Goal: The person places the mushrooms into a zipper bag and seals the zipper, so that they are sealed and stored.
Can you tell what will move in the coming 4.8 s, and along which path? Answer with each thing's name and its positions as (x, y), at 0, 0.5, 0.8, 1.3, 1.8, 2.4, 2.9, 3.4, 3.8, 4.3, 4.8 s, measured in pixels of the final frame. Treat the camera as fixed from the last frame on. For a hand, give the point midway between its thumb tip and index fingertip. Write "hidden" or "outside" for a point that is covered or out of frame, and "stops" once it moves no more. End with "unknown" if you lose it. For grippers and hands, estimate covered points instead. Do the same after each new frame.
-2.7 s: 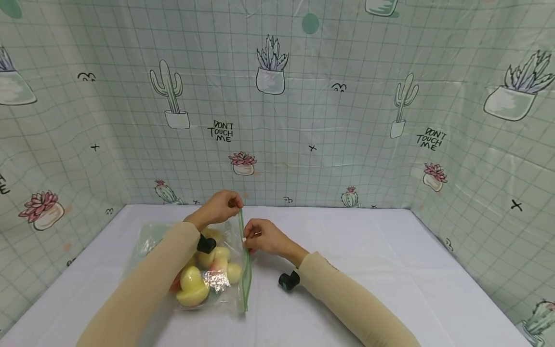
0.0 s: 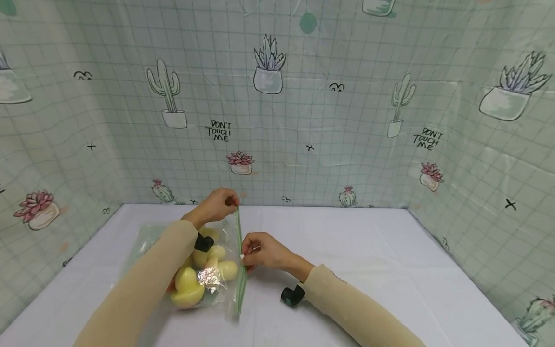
right hand: (246, 257) (247, 260) (246, 261) (246, 264) (245, 267) (245, 271) (245, 273) (245, 275) (245, 277) (245, 280) (245, 283)

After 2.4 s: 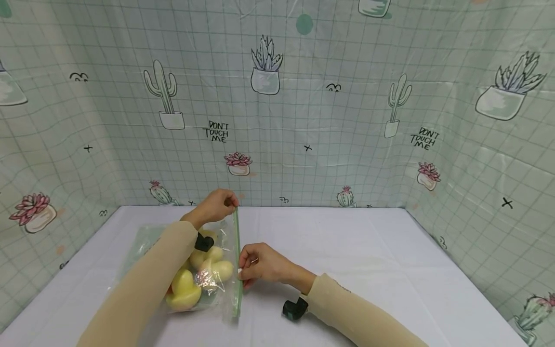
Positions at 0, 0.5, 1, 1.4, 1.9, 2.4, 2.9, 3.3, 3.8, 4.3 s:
right hand: (244, 272) (243, 274) (243, 276) (243, 278) (243, 281) (243, 284) (243, 287) (243, 290) (243, 294) (243, 299)

